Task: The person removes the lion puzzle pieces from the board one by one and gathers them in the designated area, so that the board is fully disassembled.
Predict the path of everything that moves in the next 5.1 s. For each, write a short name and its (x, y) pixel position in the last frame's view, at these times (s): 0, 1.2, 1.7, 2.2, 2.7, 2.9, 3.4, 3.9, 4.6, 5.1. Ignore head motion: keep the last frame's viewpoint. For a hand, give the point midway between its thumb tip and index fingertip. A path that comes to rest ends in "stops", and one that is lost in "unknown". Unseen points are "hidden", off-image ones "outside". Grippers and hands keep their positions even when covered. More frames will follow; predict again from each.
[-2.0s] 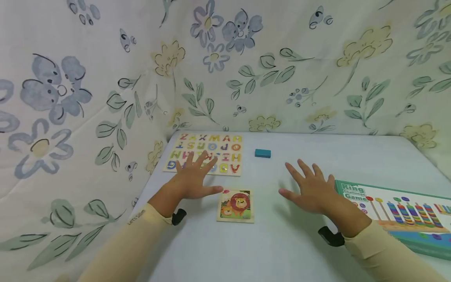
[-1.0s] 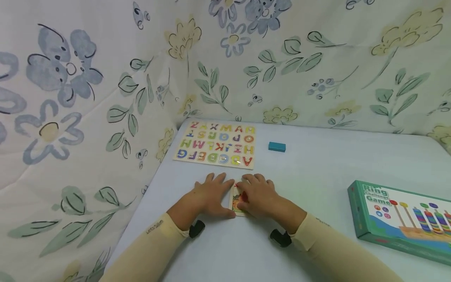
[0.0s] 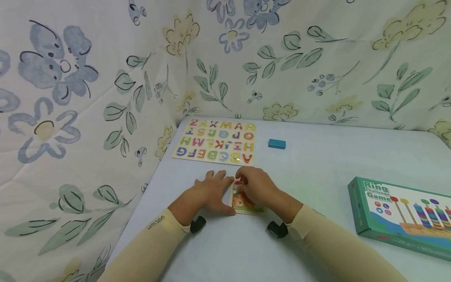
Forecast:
cream corner puzzle piece with pink mark: (239, 182) (272, 183) hidden hidden hidden (277, 189) stops
edge puzzle piece with top of lion's mane: (250, 187) (250, 187) (248, 184) (247, 185) (249, 179) (268, 176) (289, 189) (290, 191) hidden hidden
right hand: (236, 186) (264, 186) (244, 191) (243, 191) (249, 179) (269, 177) (292, 190) (285, 189) (253, 195) (254, 193)

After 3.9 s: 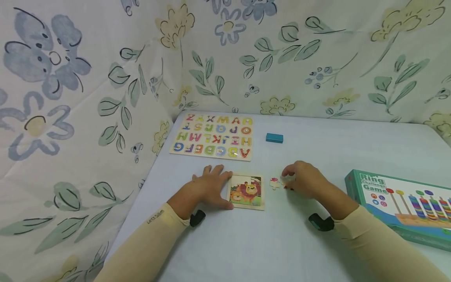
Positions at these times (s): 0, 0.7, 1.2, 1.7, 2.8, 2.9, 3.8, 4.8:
corner puzzle piece with dark leaves and mane: (256, 181) (256, 182) (256, 183) (273, 176) hidden hidden (306, 188) (306, 188)
edge puzzle piece with cub's ears and foliage: (235, 189) (235, 189) (235, 189) (235, 189) (235, 189) (235, 189) (236, 188) (257, 180)
right hand: (282, 183) (251, 189) (252, 188) (273, 176) (291, 182) (278, 182) (233, 191) (257, 181)

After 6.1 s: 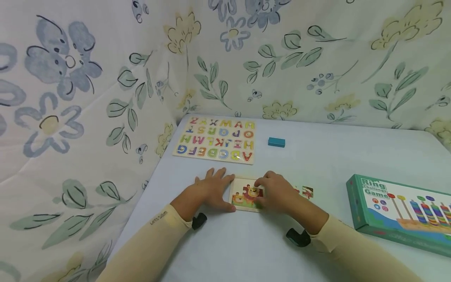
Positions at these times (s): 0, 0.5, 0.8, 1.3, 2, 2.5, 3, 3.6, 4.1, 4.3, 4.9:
center puzzle piece with red mane: (248, 191) (248, 190) (249, 189) (268, 185) (293, 203) hidden hidden hidden hidden hidden hidden
edge puzzle piece with lion's face: (256, 192) (256, 192) (256, 192) (256, 192) (256, 192) (256, 192) (257, 193) (256, 193) (256, 194) (256, 193) (265, 190)
right hand: (254, 196) (245, 196) (244, 193) (267, 183) (294, 202) (278, 196) (253, 199) (254, 199) (252, 200) (253, 198) (264, 192)

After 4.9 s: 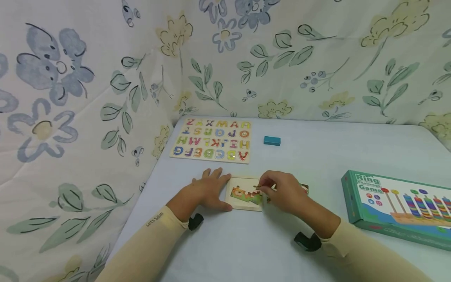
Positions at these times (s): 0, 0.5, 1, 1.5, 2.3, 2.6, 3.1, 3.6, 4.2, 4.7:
edge puzzle piece with lion's face: (261, 189) (305, 198) (306, 204) hidden hidden hidden (304, 206) (304, 206) hidden hidden
corner puzzle piece with green grass: (256, 200) (256, 200) (256, 200) (256, 200) (266, 195) (295, 202) (311, 226) (309, 222) hidden hidden
right hand: (259, 191) (304, 201) (306, 208) (267, 201) (262, 200) (290, 206) (308, 231) (295, 216) (243, 199) (245, 196)

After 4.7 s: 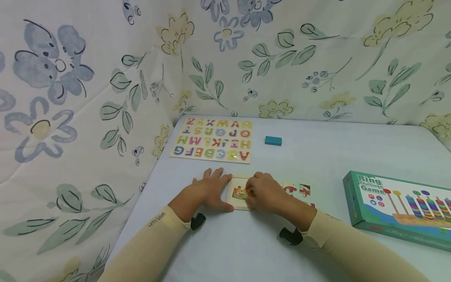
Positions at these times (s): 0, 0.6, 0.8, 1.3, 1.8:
edge puzzle piece with lion's body: (247, 193) (283, 208) (288, 221) hidden hidden
right hand: (246, 196) (284, 214) (291, 226) (278, 215) (236, 194)

